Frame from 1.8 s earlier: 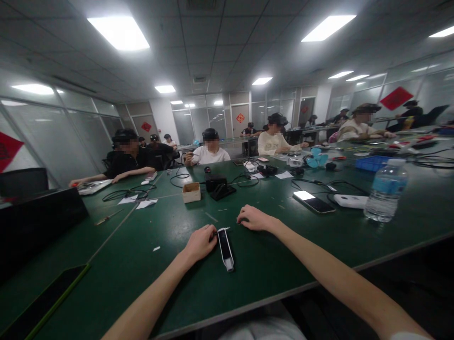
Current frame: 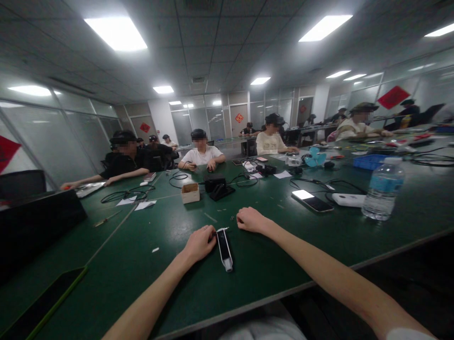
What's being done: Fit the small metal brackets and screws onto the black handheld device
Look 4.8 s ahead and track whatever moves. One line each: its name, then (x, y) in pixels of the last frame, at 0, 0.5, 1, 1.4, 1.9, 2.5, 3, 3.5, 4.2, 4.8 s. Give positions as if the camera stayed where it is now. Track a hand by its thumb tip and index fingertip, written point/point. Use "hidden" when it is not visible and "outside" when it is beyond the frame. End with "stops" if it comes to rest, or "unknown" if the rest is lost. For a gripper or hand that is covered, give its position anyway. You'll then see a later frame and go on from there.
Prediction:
right hand: (239, 223)/(240, 225) (237, 221)/(239, 223) (228, 224)/(228, 227) (228, 225)/(228, 227) (229, 227)/(227, 229) (230, 227)/(227, 229) (229, 230)/(227, 229) (233, 221)/(233, 218) (241, 219)/(243, 220) (242, 222)/(245, 225)

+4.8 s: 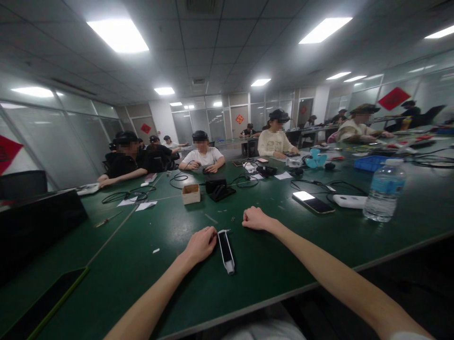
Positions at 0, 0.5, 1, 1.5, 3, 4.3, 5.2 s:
black handheld device with silver frame: (226, 251) (226, 251) (226, 251) (226, 251) (228, 250) (228, 250) (217, 258)
right hand: (243, 223)/(246, 226) (235, 228)/(232, 228) (232, 228)/(229, 230) (231, 230)/(228, 231) (229, 230)/(228, 229) (228, 230)/(229, 229) (230, 238)/(226, 238)

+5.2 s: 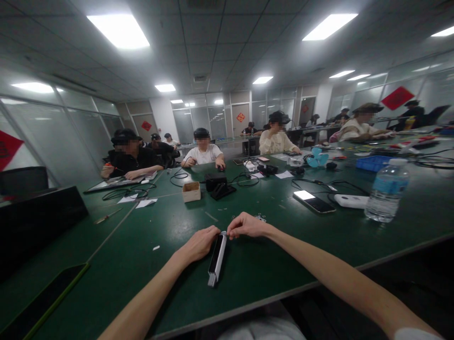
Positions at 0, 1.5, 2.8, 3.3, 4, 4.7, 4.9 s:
black handheld device with silver frame: (217, 257) (230, 248) (211, 262) (211, 261) (222, 255) (226, 250) (225, 250)
right hand: (230, 236)/(226, 237) (225, 221)/(226, 222) (232, 246)/(229, 249) (227, 242)/(227, 242) (223, 228)/(226, 228) (223, 223)/(225, 224) (223, 221)/(224, 226)

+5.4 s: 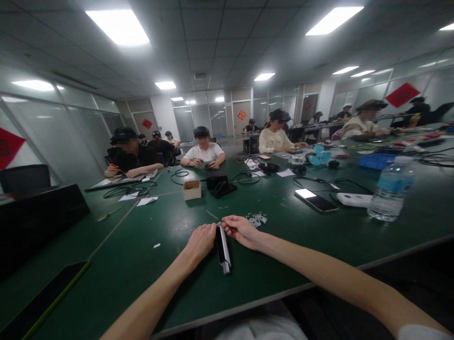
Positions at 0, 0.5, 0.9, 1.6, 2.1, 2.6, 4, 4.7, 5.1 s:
black handheld device with silver frame: (223, 247) (223, 247) (223, 248) (220, 251) (219, 254) (216, 257) (228, 249) stops
right hand: (223, 221)/(223, 220) (225, 223)/(223, 219) (224, 223)/(222, 219) (229, 225)/(222, 223) (230, 229)/(221, 229) (232, 232)/(223, 235) (232, 230)/(231, 231) stops

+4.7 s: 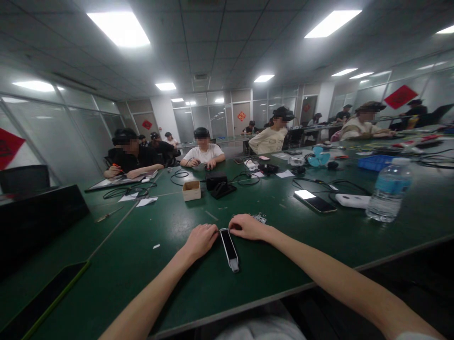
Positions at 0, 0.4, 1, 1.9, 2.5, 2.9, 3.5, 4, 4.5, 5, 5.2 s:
right hand: (231, 232)/(230, 231) (231, 233)/(231, 231) (257, 208)/(255, 209) (263, 213)/(260, 214) (263, 213)/(258, 211) (242, 214)/(237, 215) (231, 224)/(227, 226) stops

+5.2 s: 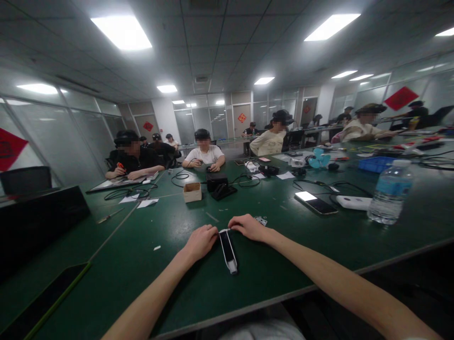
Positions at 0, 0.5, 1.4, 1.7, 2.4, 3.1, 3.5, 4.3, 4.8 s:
right hand: (232, 228)/(228, 229) (232, 229)/(230, 229) (232, 232)/(229, 229) (231, 232)/(229, 230) (252, 211)/(250, 211) (250, 218)/(250, 220) (249, 220)/(253, 224) (248, 219)/(254, 225) (249, 221)/(249, 221)

